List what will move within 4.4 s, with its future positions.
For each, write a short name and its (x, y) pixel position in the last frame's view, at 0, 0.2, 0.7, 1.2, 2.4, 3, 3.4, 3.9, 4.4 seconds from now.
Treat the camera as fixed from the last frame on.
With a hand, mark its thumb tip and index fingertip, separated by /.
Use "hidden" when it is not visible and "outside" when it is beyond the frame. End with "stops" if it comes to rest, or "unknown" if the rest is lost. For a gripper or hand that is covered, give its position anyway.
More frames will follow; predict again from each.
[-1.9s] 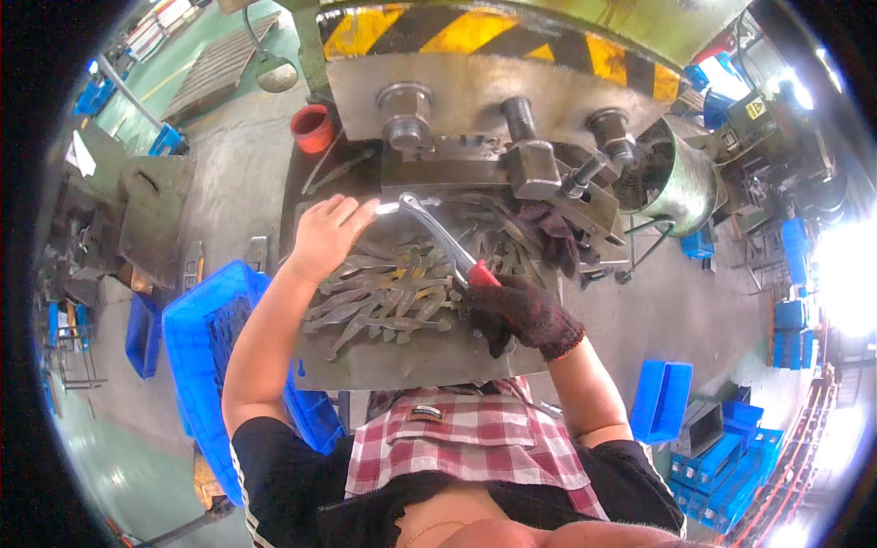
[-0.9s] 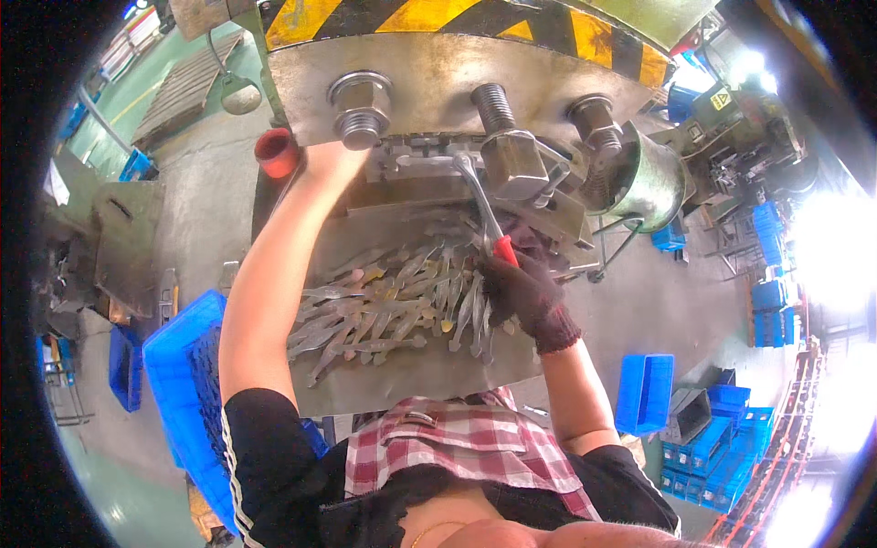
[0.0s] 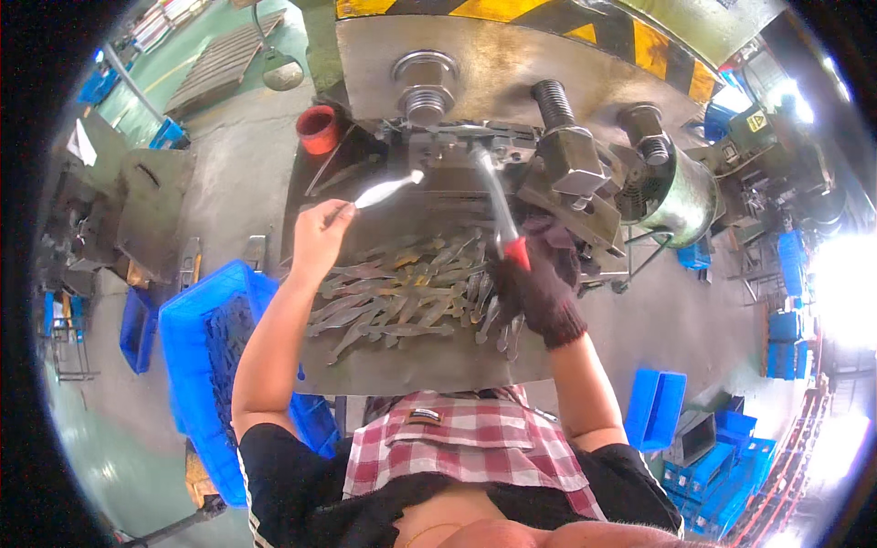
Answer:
red-handled pliers: (503, 216) (462, 256) (464, 251) (519, 246) (494, 171) (462, 259) (482, 249) (519, 229) (496, 172)
flat metal blank: (384, 190) (404, 212) (417, 205) (481, 197) (463, 130) (457, 130) hidden hidden hidden
flat metal blank: hidden hidden (372, 267) (388, 168) (361, 172) (406, 212) (434, 201) (475, 173) (465, 126)
flat metal blank: hidden hidden hidden hidden hidden hidden (399, 241) (439, 153) (345, 136)
left hand: (350, 207)/(349, 208) (364, 230)/(368, 214) (339, 276)/(337, 256) (369, 177)/(366, 168) (334, 195)/(329, 191) (371, 228)/(379, 212) (363, 256)/(359, 246) (412, 147)/(402, 139) (327, 150)/(322, 150)
right hand: (497, 260)/(494, 261) (484, 296)/(476, 306) (478, 295)/(472, 298) (518, 282)/(511, 285) (487, 215)/(497, 215) (482, 296)/(474, 312) (489, 291)/(483, 300) (528, 278)/(515, 285) (491, 209)/(497, 215)

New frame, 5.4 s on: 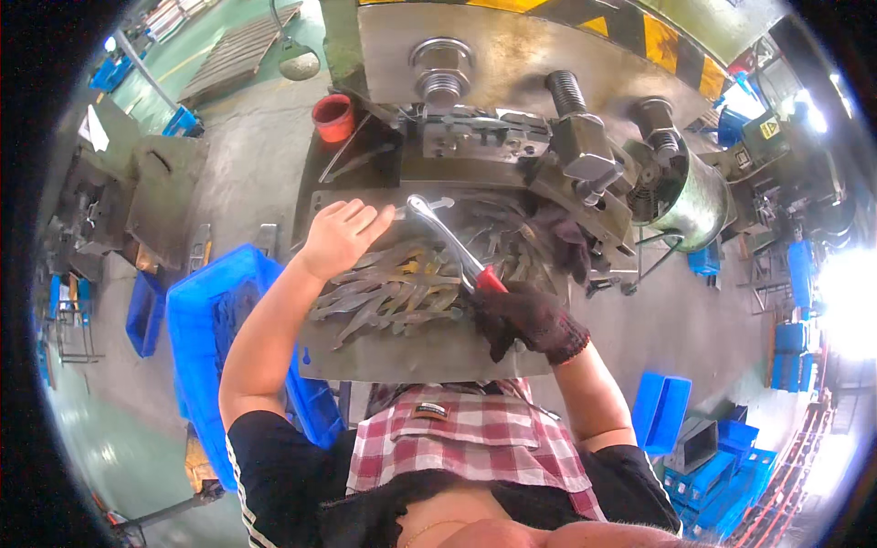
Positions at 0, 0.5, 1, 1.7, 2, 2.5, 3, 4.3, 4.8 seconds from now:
red-handled pliers: (462, 253) (451, 253) (502, 235) (529, 235) (525, 218) (515, 170) (511, 167) (523, 229) (525, 195)
flat metal blank: (415, 208) (405, 206) (459, 184) (495, 181) (490, 158) (489, 121) (480, 123) hidden hidden
flat metal blank: hidden hidden hidden (455, 148) (466, 120) (392, 122) (381, 175) (484, 186) (480, 137)
left hand: (380, 227)/(389, 211) (368, 219)/(373, 227) (343, 274)/(338, 267) (427, 150)/(415, 151) (436, 129)/(423, 131) (368, 133)/(361, 133) (354, 192)/(350, 190) (374, 181)/(368, 175) (398, 102)/(394, 98)
right hand: (481, 291)/(475, 311) (463, 300)/(465, 304) (504, 283)/(498, 291) (531, 283)/(525, 290) (518, 269)/(518, 273) (502, 208)/(503, 217) (500, 208)/(510, 216) (529, 275)/(518, 276) (525, 239)/(518, 244)

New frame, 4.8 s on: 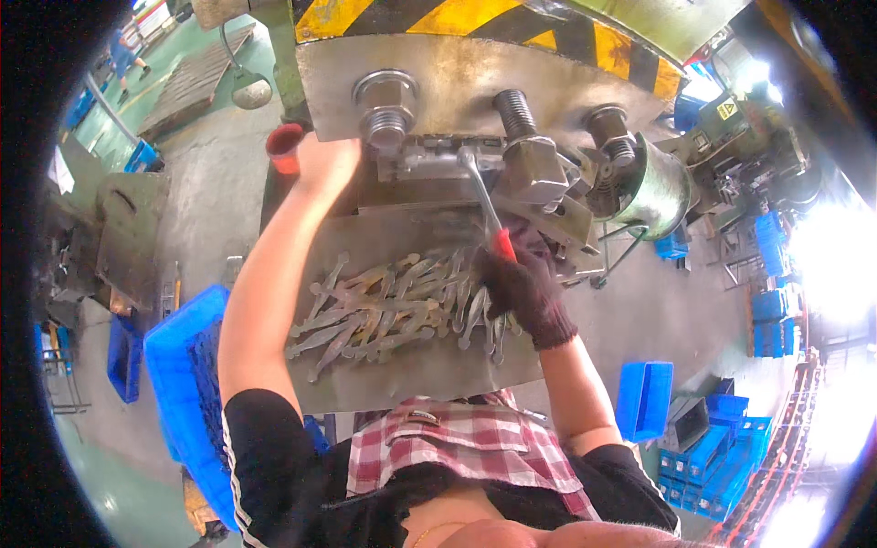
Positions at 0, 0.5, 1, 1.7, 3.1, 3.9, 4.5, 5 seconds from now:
red-handled pliers: (489, 211) (471, 185) (431, 272) (480, 250) (479, 229) (455, 269) (507, 240) (472, 183)
flat metal blank: (441, 159) (439, 141) (433, 143) hidden hidden hidden hidden hidden
flat metal blank: (345, 183) (329, 180) (386, 224) (436, 202) (433, 141) hidden hidden hidden
flat metal blank: hidden hidden hidden (342, 261) (363, 205) (402, 229) (456, 184) (439, 140)
flat metal blank: hidden hidden hidden hidden hidden hidden (408, 159) (327, 147)
left hand: (358, 127)/(353, 124) (314, 209)/(309, 206) (352, 242)/(354, 224) (315, 258)/(311, 250) (332, 222)/(329, 222) (365, 279)/(361, 260) (380, 166)/(379, 158) (319, 155)/(313, 155)
right hand: (493, 254)/(486, 259) (464, 227)/(468, 228) (451, 316)/(445, 317) (482, 298)/(479, 301) (479, 276)/(481, 280) (473, 316)/(464, 326) (507, 280)/(500, 289) (473, 218)/(476, 227)

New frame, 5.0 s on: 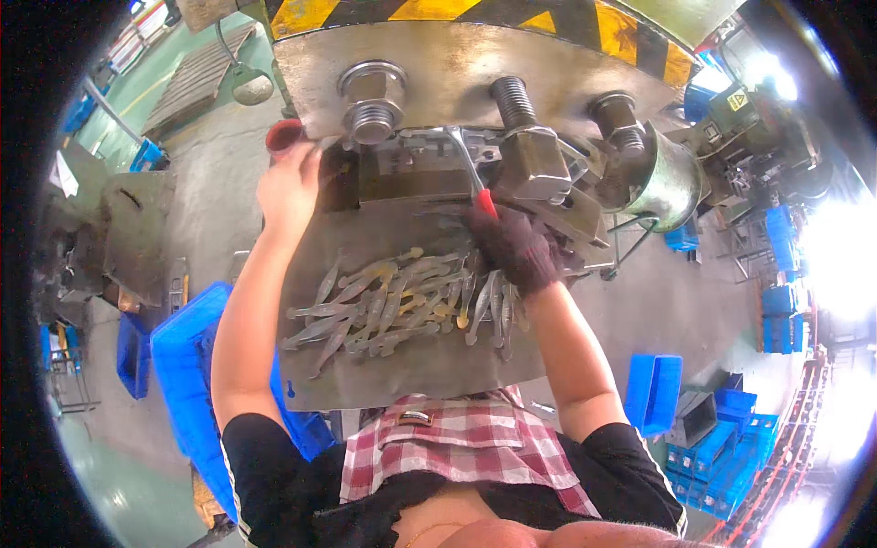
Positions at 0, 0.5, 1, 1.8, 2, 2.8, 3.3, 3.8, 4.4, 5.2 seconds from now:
red-handled pliers: (473, 175) (473, 188) (429, 272) (487, 243) (502, 238) (482, 172) (472, 239) (435, 274) (496, 235) (467, 174)
flat metal blank: (326, 142) (343, 191) (378, 226) (443, 208) (450, 181) (443, 135) (438, 132) hidden hidden hidden
flat metal blank: hidden hidden hidden hidden (414, 160) (321, 172) (364, 208) (375, 245) (449, 185) (434, 134)
flat metal blank: hidden hidden hidden hidden hidden hidden hidden hidden (374, 180) (312, 147)
left hand: (317, 152)/(311, 151) (320, 212)/(317, 208) (340, 235)/(343, 240) (325, 238)/(318, 231) (387, 160)/(382, 151) (292, 195)/(288, 192) (327, 231)/(327, 231) (327, 269)/(336, 243) (343, 192)/(338, 183) (295, 160)/(291, 155)
right hand: (473, 212)/(478, 220) (471, 234)/(484, 236) (451, 319)/(446, 314) (492, 290)/(488, 293) (507, 284)/(501, 286) (484, 213)/(487, 210) (476, 284)/(477, 288) (460, 317)/(462, 336) (501, 281)/(495, 289) (456, 217)/(460, 218)

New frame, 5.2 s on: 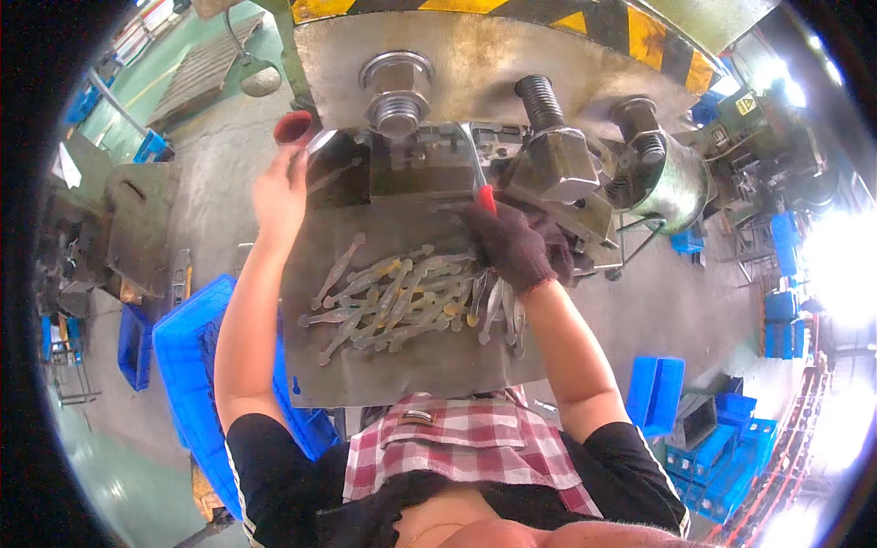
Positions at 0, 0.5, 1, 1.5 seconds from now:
red-handled pliers: (478, 171) (480, 171) (462, 282) (487, 261)
flat metal blank: (321, 141) (326, 179) (395, 251) (437, 217)
left hand: (302, 154)/(298, 149) (298, 207)/(294, 205) (351, 266)/(365, 255) (314, 282)/(304, 273)
right hand: (467, 215)/(471, 215) (472, 211)/(481, 228) (498, 339)/(484, 330) (506, 309)/(499, 308)

